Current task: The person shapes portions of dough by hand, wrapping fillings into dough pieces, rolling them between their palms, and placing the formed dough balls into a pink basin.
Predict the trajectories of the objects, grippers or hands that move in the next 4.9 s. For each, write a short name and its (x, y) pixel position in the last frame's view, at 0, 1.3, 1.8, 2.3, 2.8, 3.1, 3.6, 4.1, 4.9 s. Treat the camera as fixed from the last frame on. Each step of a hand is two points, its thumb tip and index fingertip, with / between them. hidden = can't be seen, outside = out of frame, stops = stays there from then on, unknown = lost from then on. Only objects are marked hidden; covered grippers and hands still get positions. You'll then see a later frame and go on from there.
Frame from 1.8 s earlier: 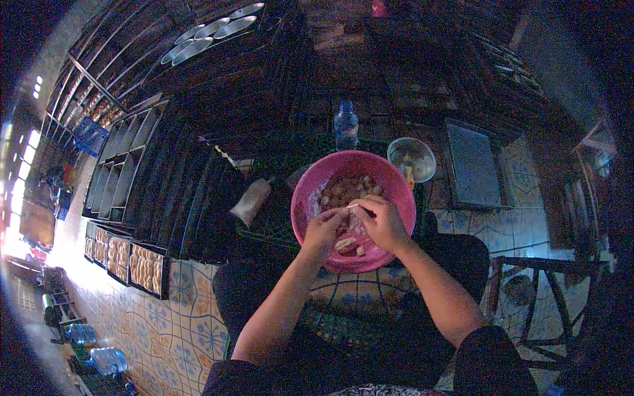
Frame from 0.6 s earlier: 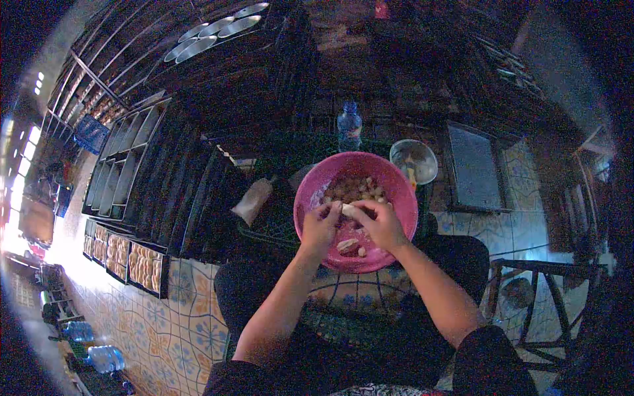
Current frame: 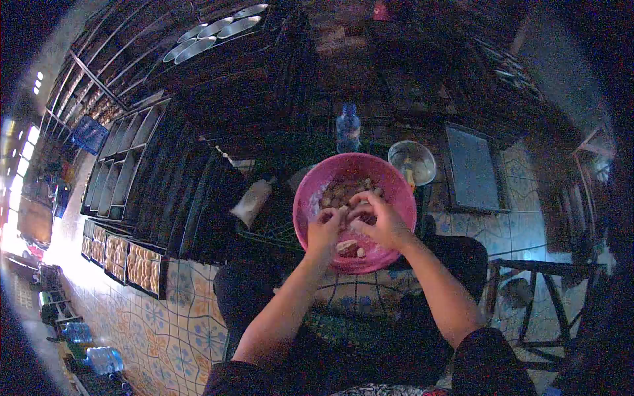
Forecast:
pale dough piece: (346, 210) (366, 202) (356, 208) (355, 208) (356, 211) (357, 203) (349, 211) (351, 215) (357, 212)
left hand: (343, 206)/(343, 212) (351, 208)/(347, 205) (343, 206)/(341, 201) (352, 210)/(349, 206) (350, 207)/(349, 206) (353, 206)/(354, 204) (346, 206)/(352, 211) (347, 212)/(353, 213) (351, 210)/(354, 208)
right hand: (355, 220)/(354, 203) (364, 198)/(365, 193) (360, 207)/(355, 207) (359, 210)/(358, 200) (359, 216)/(359, 207) (361, 208)/(362, 201) (353, 215)/(355, 206) (358, 220)/(355, 207) (363, 215)/(360, 204)

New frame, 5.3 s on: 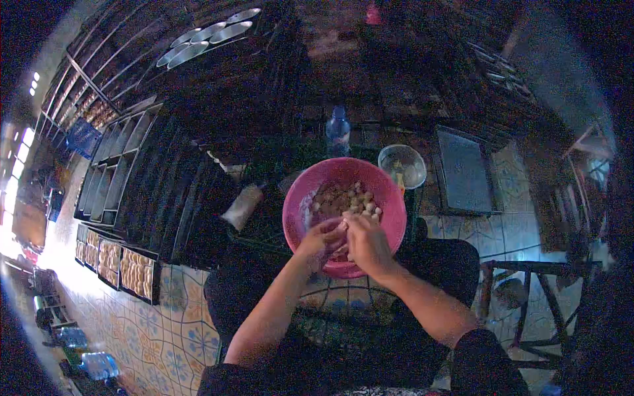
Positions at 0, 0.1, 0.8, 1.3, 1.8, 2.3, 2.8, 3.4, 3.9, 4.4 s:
pale dough piece: (345, 220) (340, 224) (349, 221) (342, 221) (341, 223) (343, 219) (340, 216) (357, 211) hidden hidden
small dough ball: (351, 256) (351, 256) (351, 256) (351, 256) (351, 256) (351, 256) (351, 256) (351, 256) (351, 256) (348, 226)
left hand: (341, 219)/(346, 219) (343, 225)/(345, 224) (344, 216)/(346, 220) (339, 222)/(338, 219) (334, 217)/(326, 210) (346, 221)/(341, 221) (332, 216)/(337, 220) (337, 240)/(326, 231) (331, 239)/(328, 238) (333, 235)/(336, 229)
right hand: (352, 224)/(349, 211) (348, 231)/(345, 215) (354, 230)/(354, 220) (341, 235)/(350, 221) (338, 229)/(341, 217) (349, 227)/(350, 211) (347, 230)/(343, 212) (361, 213)/(363, 215) (357, 228)/(361, 224) (349, 223)/(352, 216)

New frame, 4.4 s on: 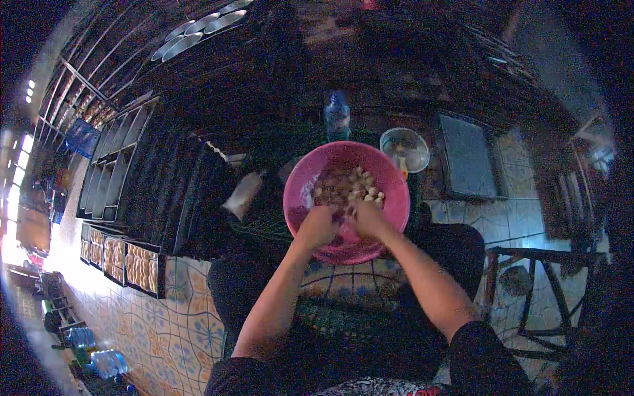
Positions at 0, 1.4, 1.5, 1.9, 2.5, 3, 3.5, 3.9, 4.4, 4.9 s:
small dough ball: (350, 211) (346, 197) (343, 197) (344, 203) (343, 194) (343, 196) (349, 194) (346, 199) (343, 207) (361, 200)
left hand: (334, 221)/(337, 215) (345, 202)/(341, 192) (343, 201)/(340, 193) (344, 201)/(339, 194) (337, 191)/(335, 186) (340, 194)/(337, 193) (341, 189)/(343, 187) (347, 199)/(344, 192) (337, 206)/(335, 197) (339, 221)/(338, 217)
right hand: (351, 208)/(354, 201) (350, 205)/(353, 191) (349, 205)/(350, 191) (352, 200)/(349, 187) (350, 194)/(349, 190) (346, 200)/(348, 185) (355, 188)/(349, 189) (349, 204)/(347, 190) (346, 211)/(345, 198) (360, 199)/(363, 192)

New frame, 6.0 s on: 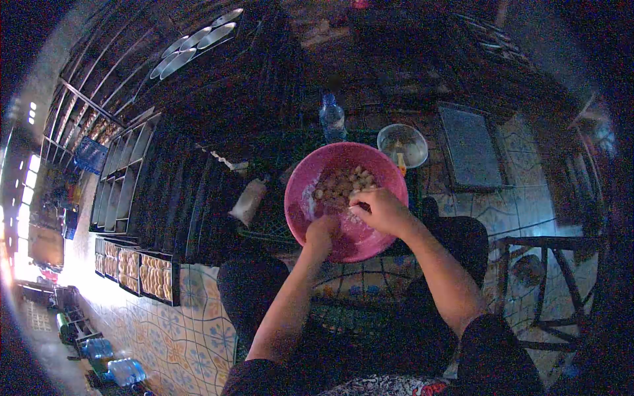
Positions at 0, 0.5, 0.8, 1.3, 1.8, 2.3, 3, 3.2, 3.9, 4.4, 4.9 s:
small dough ball: (353, 207) (352, 202) (351, 206) (341, 202) (336, 200) (341, 197) (336, 198) (334, 200) (337, 201) (337, 202) (341, 208)
left hand: (337, 223)/(335, 219) (340, 232)/(339, 231) (338, 223)/(336, 220) (339, 206)/(338, 197) (335, 199)/(336, 201) (332, 197)/(337, 199) (334, 201)/(330, 197) (334, 200)/(331, 198) (333, 199)/(332, 198) (334, 199)/(336, 200) (335, 204)/(344, 209)
right hand: (354, 208)/(355, 201) (354, 204)/(354, 200) (354, 206)/(354, 201) (342, 211)/(345, 196) (336, 205)/(338, 194) (342, 198)/(341, 193) (341, 200)/(340, 190) (339, 198)/(336, 187) (338, 203)/(340, 194) (338, 208)/(338, 195) (336, 212)/(342, 201)

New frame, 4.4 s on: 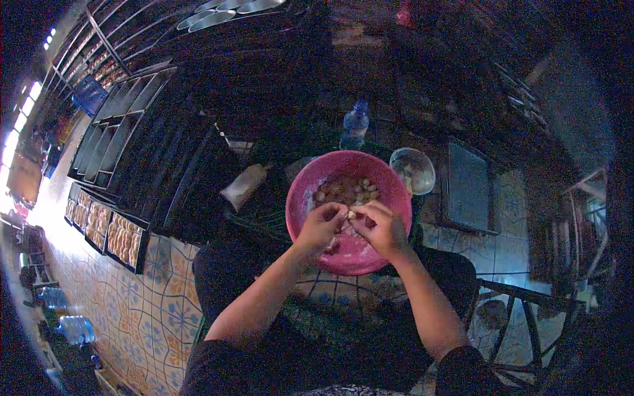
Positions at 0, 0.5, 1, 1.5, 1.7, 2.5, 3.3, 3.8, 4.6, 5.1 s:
small dough ball: (352, 214) (354, 221) (360, 217) (351, 212) (355, 217) (355, 225) (370, 213) hidden hidden hidden
left hand: (349, 209)/(349, 210) (347, 215)/(354, 222) (352, 211)/(355, 214) (343, 207)/(338, 203) (346, 212)/(344, 206) (349, 216)/(343, 208) (336, 232)/(333, 228) (347, 228)/(349, 217) (350, 236)/(353, 236) (326, 232)/(329, 229)
right hand: (353, 221)/(355, 207) (353, 225)/(360, 215) (357, 219)/(360, 209) (352, 217)/(356, 202) (351, 220)/(357, 209) (353, 225)/(354, 215) (378, 210)/(382, 192) (352, 238)/(347, 216) (352, 238)/(350, 220) (341, 238)/(342, 228)

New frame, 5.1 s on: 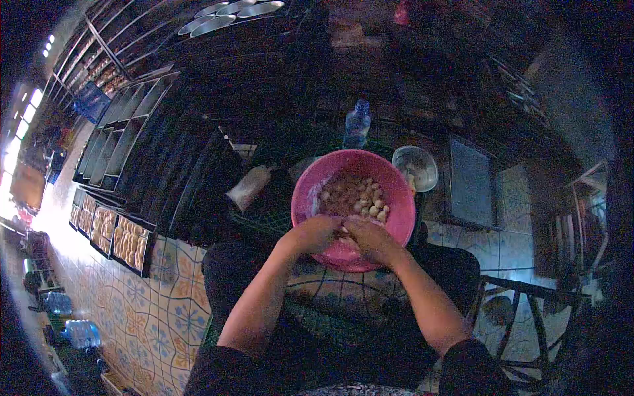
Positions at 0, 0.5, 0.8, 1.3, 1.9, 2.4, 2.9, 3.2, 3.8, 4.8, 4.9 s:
pale dough portion: (343, 230) (348, 223) (349, 225) (349, 228) (366, 226) (368, 233) (372, 225) (372, 223) (336, 228) (355, 234) (368, 236)
left hand: (331, 230)/(334, 227) (336, 221)/(343, 211) (331, 226)/(337, 218) (344, 229)/(343, 217) (347, 227)/(357, 215) (343, 226)/(345, 224) (340, 244)/(345, 238) (353, 215)/(353, 209) (324, 193)/(340, 190) (339, 213)/(348, 204) (355, 230)/(366, 222)
right hand: (346, 235)/(346, 225) (353, 227)/(353, 215) (355, 230)/(353, 217) (351, 228)/(358, 216) (358, 228)/(357, 223) (362, 236)/(355, 224) (366, 214)/(367, 219) (382, 187)/(372, 216) (350, 225)/(332, 219) (366, 223)/(349, 211) (371, 215)/(369, 199)

